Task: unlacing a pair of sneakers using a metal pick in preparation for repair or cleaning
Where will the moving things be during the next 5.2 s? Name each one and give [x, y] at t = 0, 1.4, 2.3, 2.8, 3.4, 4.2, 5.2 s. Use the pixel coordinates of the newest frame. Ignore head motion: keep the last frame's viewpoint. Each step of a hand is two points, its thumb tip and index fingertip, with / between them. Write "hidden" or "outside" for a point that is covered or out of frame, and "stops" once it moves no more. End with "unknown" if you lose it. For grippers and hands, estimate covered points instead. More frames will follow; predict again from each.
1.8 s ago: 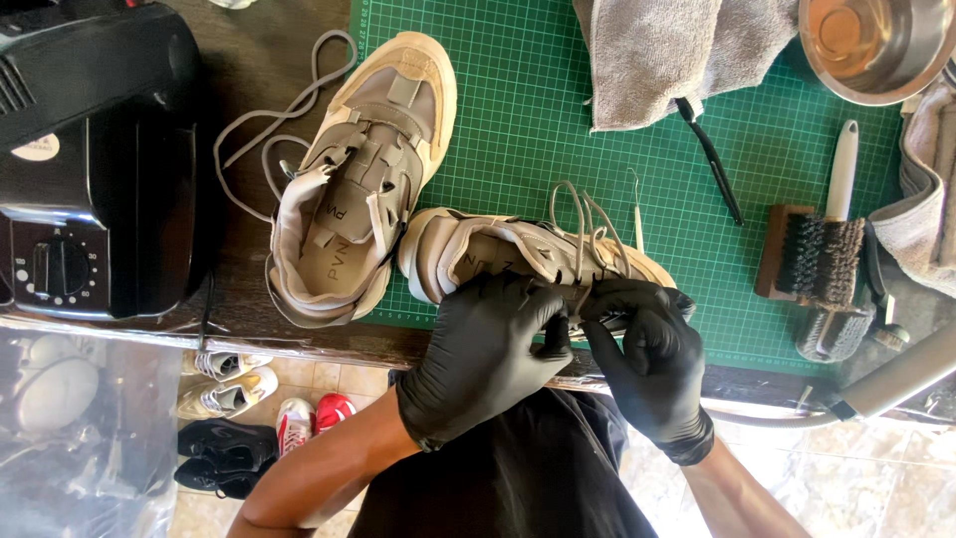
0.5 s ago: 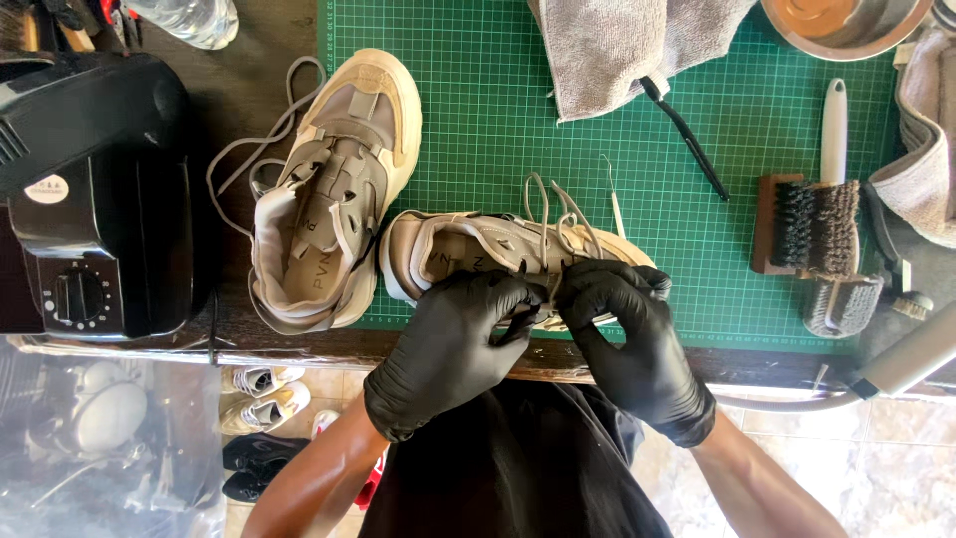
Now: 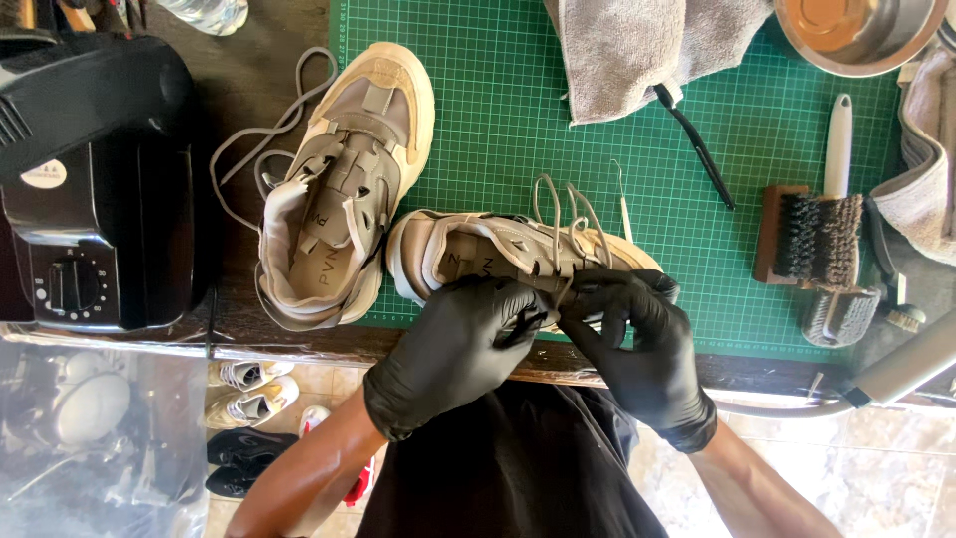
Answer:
grey and cream sneaker: [518, 259] [508, 252] [500, 255] [506, 256] [514, 259] [521, 260] [562, 226]
grey shoelace: [565, 232] [554, 227] [553, 229] [554, 228] [557, 233] [571, 239] [528, 184]
left hand: [541, 313]/[521, 327] [533, 307]/[524, 317] [526, 327]/[520, 320] [532, 329]/[523, 333] [541, 342]/[527, 323] [552, 306]/[535, 306] [540, 244]/[554, 225]
right hand: [554, 316]/[597, 340] [557, 311]/[592, 323] [551, 305]/[561, 319] [561, 317]/[571, 311] [562, 323]/[582, 332] [575, 317]/[603, 300] [594, 232]/[626, 159]

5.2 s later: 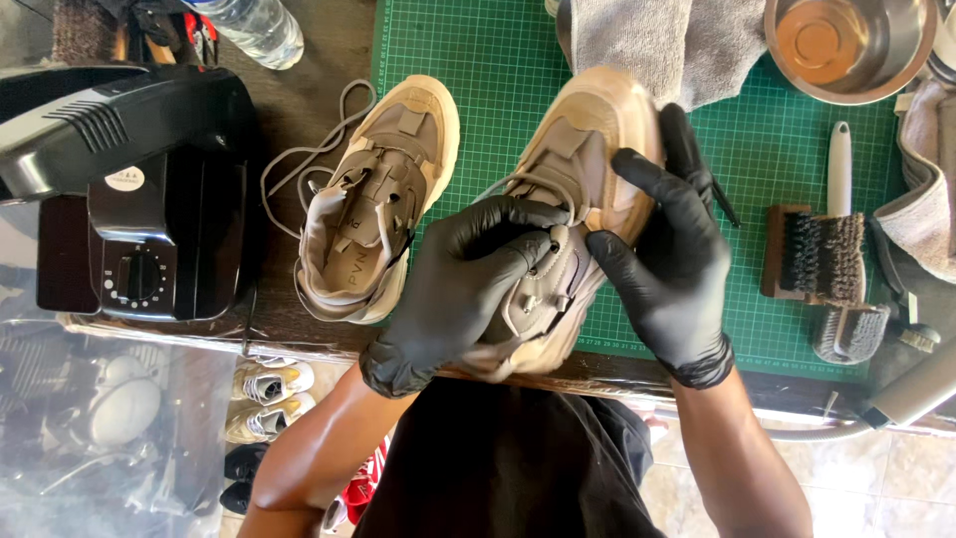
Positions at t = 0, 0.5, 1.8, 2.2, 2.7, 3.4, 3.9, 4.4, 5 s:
grey and cream sneaker: [565, 224] [534, 262] [542, 266] [542, 266] [538, 273] [544, 263] [548, 260] [559, 260] [563, 258]
grey shoelace: [535, 187] [487, 196] [500, 203] [498, 204] [490, 197] [479, 186] [480, 181] [471, 175] [471, 175]
left hand: [545, 239]/[557, 224] [544, 225]/[556, 217] [574, 264]/[575, 266] [564, 262]/[573, 268] [543, 219]/[552, 242] [558, 275]/[595, 232] [574, 236]/[585, 229] [574, 249]/[596, 247] [584, 244]/[607, 240]
right hand: [593, 230]/[620, 166] [559, 231]/[563, 181] [599, 283]/[589, 277] [600, 282]/[589, 276] [597, 273]/[594, 269] [606, 263]/[601, 254] [600, 247]/[593, 241] [612, 274]/[604, 270] [671, 269]/[657, 252]

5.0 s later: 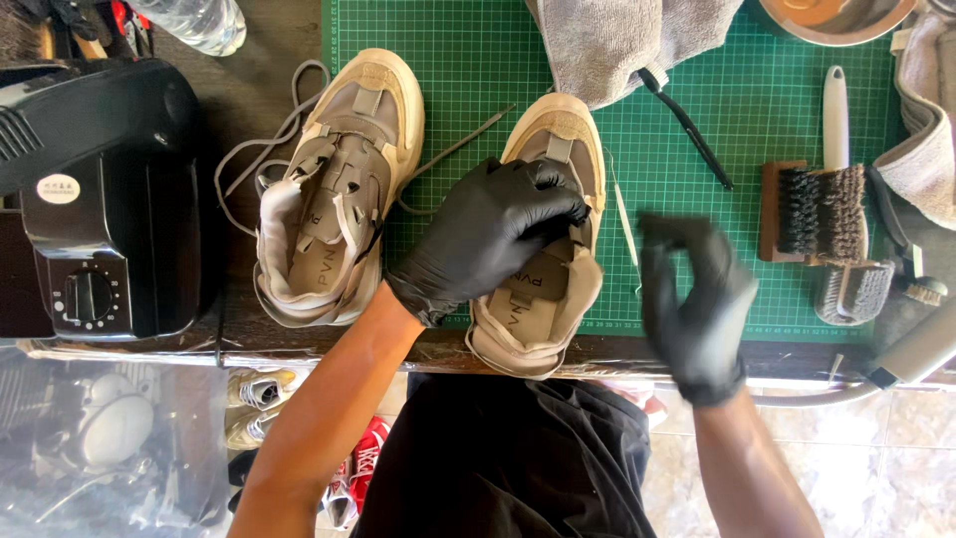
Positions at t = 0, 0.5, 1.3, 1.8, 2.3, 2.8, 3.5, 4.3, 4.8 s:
grey and cream sneaker: [542, 239] [541, 234] [546, 242] [540, 245] [541, 230] [554, 222] stops
thin metal pick: [626, 227] [650, 200] [674, 258] [661, 261] [648, 227] [637, 195] [636, 177] [631, 169] [621, 176]
left hand: [564, 223]/[589, 216] [569, 256]/[569, 246] [569, 228]/[594, 216] [562, 215]/[590, 218] [570, 204]/[577, 196] [583, 189]/[596, 187] [595, 174]/[597, 180] [585, 189]/[600, 178] [584, 202]/[601, 182]
right hand: [660, 242]/[644, 224] [646, 205]/[654, 200] [666, 254]/[649, 240] [648, 250]/[638, 237] [638, 240]/[615, 217] [647, 248]/[618, 222] [657, 245]/[628, 219] [668, 242]/[641, 217] [664, 250]/[629, 217]

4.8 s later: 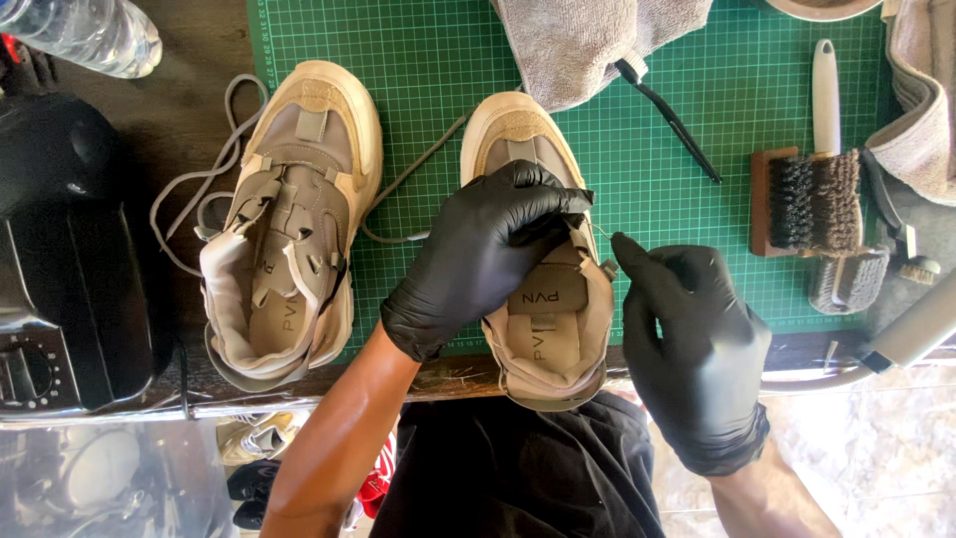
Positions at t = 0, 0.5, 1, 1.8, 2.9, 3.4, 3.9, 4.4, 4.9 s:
grey and cream sneaker: [538, 254] [540, 251] [540, 252] [538, 252] [520, 272] [525, 271] stops
thin metal pick: [612, 241] [612, 237] hidden hidden hidden hidden hidden [601, 252] [665, 228]
left hand: [567, 228]/[584, 208] [571, 233]/[589, 203] [569, 232]/[589, 209] [568, 232]/[586, 203] [540, 244]/[543, 216] [540, 251]/[549, 205] [531, 247]/[543, 205] [532, 234]/[544, 203] [550, 242]/[542, 201]
right hand: [657, 275]/[618, 244] [664, 272]/[618, 239] [662, 282]/[619, 245] [656, 276]/[613, 243] [619, 279]/[592, 253] [620, 267]/[591, 249] [616, 257]/[593, 238] [627, 258]/[601, 246] [643, 236]/[601, 238]

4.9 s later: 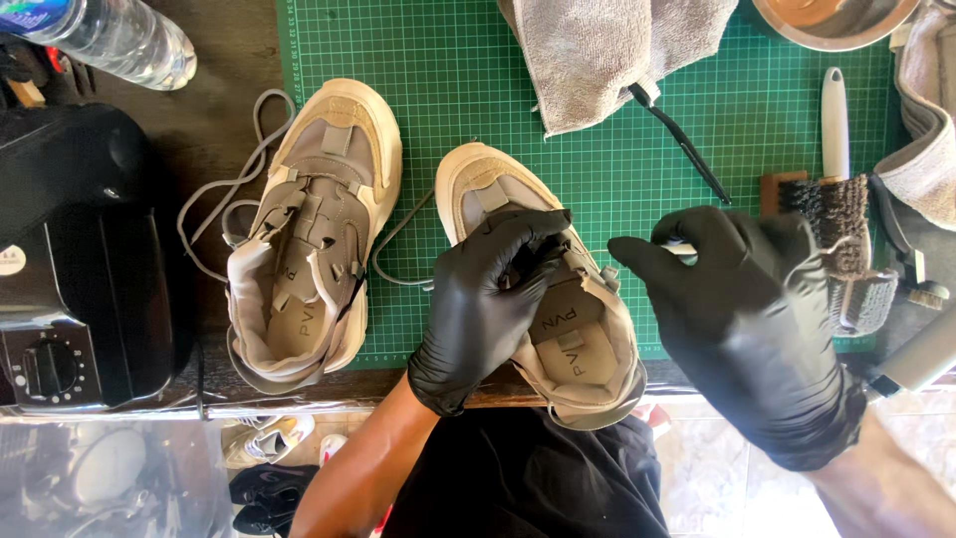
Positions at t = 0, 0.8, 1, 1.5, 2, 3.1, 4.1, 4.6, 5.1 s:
thin metal pick: [678, 250] [680, 241] [687, 245] [685, 250] [673, 254] [660, 269] [678, 268] [673, 272] [668, 278]
left hand: [565, 259]/[560, 220] [558, 248]/[560, 220] [557, 247]/[560, 221] [557, 248]/[559, 228] [562, 256]/[556, 224] [539, 271]/[572, 235] [547, 264]/[567, 221] [556, 266]/[574, 228] [538, 279]/[581, 231]
right hand: [657, 256]/[616, 257] [706, 240]/[642, 259] [717, 250]/[637, 252] [700, 244]/[637, 257] [703, 245]/[632, 259] [656, 236]/[614, 260] [656, 246]/[617, 257] [684, 253]/[631, 272] [659, 264]/[617, 269]

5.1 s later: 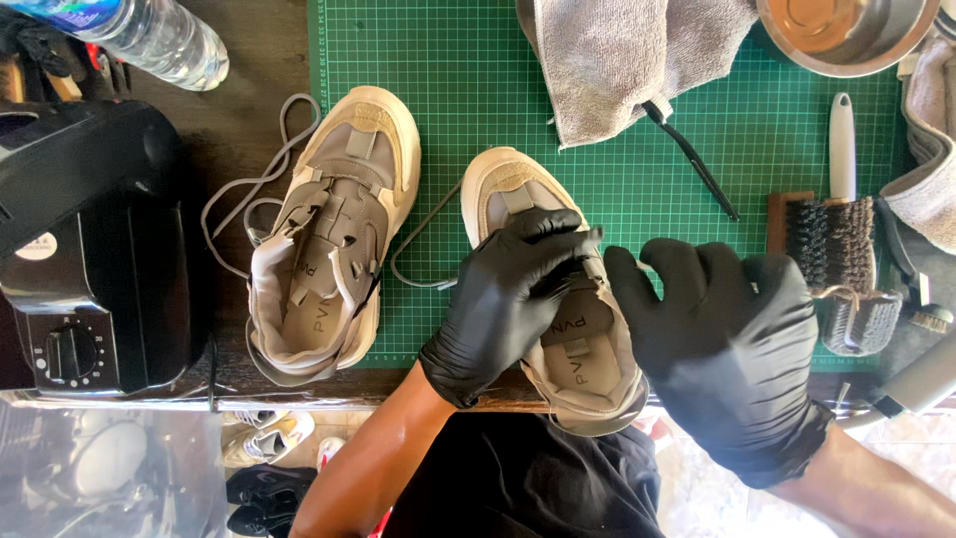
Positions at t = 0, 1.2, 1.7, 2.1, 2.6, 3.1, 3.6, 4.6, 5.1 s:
grey and cream sneaker: [553, 290] [565, 288] [574, 285] [568, 284] [585, 287] [594, 305] [592, 316] [602, 296] [583, 289]
thin metal pick: [687, 275] [724, 251] [703, 225] stops
grey shoelace: [396, 254] [396, 254] [396, 254] [396, 254] [493, 267] [456, 263] [455, 311] [589, 233] [441, 271]
left hand: [552, 280]/[597, 233] [575, 262]/[594, 235] [578, 260]/[595, 225] [460, 247]/[481, 187] [459, 234]/[461, 208] [408, 182]/[437, 167] unknown
right hand: [675, 266]/[633, 270] [703, 236]/[681, 227] [590, 314]/[635, 247] [612, 272]/[610, 240] [639, 265]/[640, 247] [665, 271]/[686, 240] [608, 295]/[637, 242] [627, 248]/[632, 235] [614, 246]/[609, 234]

